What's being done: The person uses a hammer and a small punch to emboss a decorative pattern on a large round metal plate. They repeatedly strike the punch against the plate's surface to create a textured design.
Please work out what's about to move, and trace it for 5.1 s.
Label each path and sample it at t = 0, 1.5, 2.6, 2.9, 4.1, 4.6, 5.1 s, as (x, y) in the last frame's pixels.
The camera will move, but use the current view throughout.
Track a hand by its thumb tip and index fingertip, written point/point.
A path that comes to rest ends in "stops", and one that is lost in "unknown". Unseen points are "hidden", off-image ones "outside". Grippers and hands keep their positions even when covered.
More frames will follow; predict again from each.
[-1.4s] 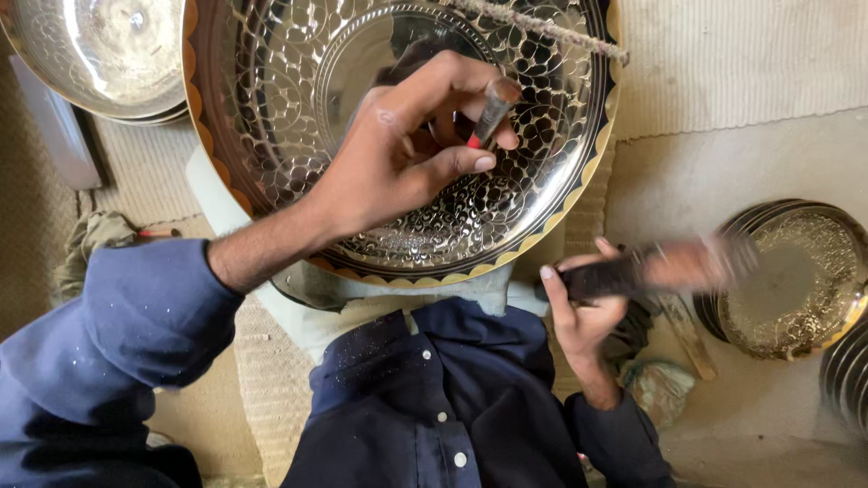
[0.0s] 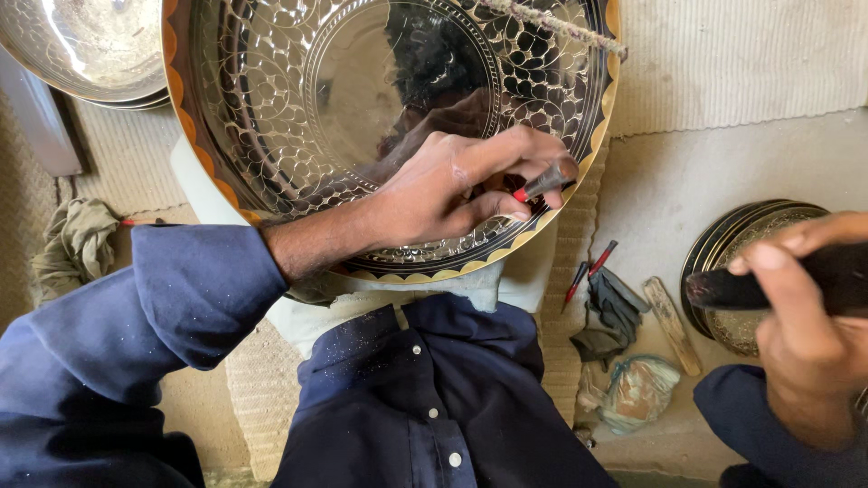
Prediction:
small metal punch with red tape: (544, 182) (543, 162) (541, 170) (540, 173) hidden hidden (325, 204)
dark wooden block hammer: (787, 285) (751, 113) (717, 145) (709, 126) (608, 277) (551, 303) (528, 308)
left hand: (520, 207)/(562, 145) (516, 193)/(543, 125) (503, 192)/(541, 137) (503, 195)/(546, 138) unknown
right hand: (755, 252)/(778, 261) (704, 212)/(732, 162) (712, 225)/(711, 152) (698, 223)/(757, 97) (574, 278)/(598, 265) (551, 292)/(565, 272) (626, 181)/(612, 192)

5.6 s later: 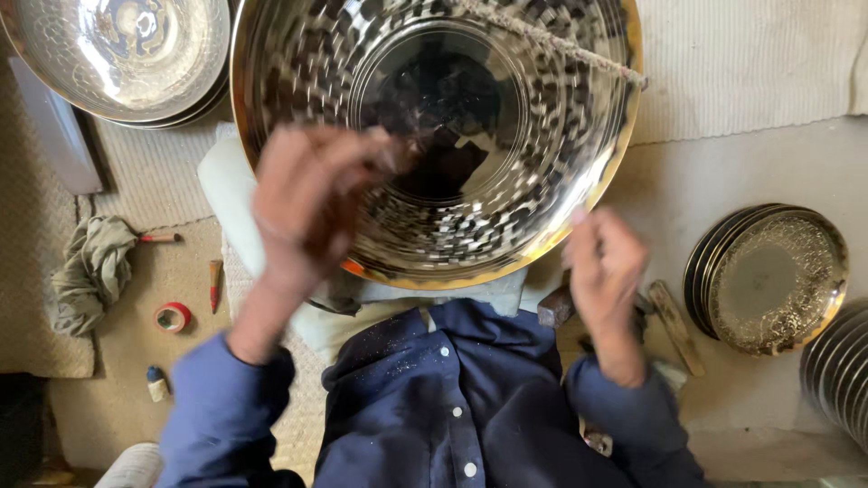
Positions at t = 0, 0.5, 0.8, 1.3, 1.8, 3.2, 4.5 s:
large round engraved metal plate with gold rim: (438, 100) (444, 106) (439, 101) (445, 106) (462, 105) stops
small metal punch with red tape: (396, 153) (386, 195) (388, 186) (390, 171) (393, 156) (456, 169) (450, 173)
dark wooden block hammer: (557, 304) (557, 304) (557, 304) (557, 304) (577, 297) (703, 175) (574, 179)
left hand: (367, 160)/(380, 136) (411, 220)/(385, 186) (362, 486)/(353, 454) outside (405, 190)/(407, 145) (434, 195)/(455, 152) (440, 187)/(467, 149)
right hand: (576, 213)/(570, 245) (608, 188)/(614, 223) (595, 194)/(602, 226) (577, 221)/(581, 249) (605, 307)/(596, 267) (618, 235)/(667, 176) (616, 220)/(611, 158)

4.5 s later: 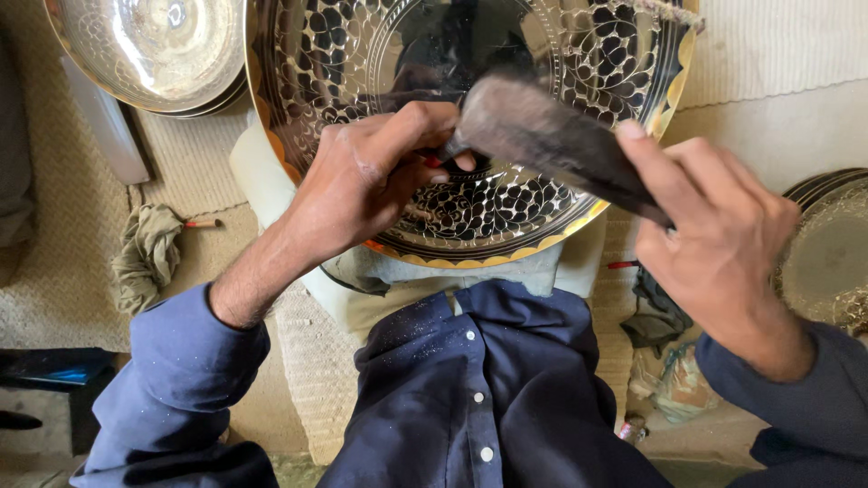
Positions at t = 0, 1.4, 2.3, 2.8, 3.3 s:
small metal punch with red tape: (448, 149) (460, 139) (450, 132) (451, 142) (455, 144)
dark wooden block hammer: (570, 146) (767, 120) (640, 93) (571, 123) (571, 115)
right hand: (652, 193)/(641, 119) (657, 186)/(697, 152) (640, 175)/(664, 84) (663, 182)/(649, 99) (652, 183)/(653, 105)

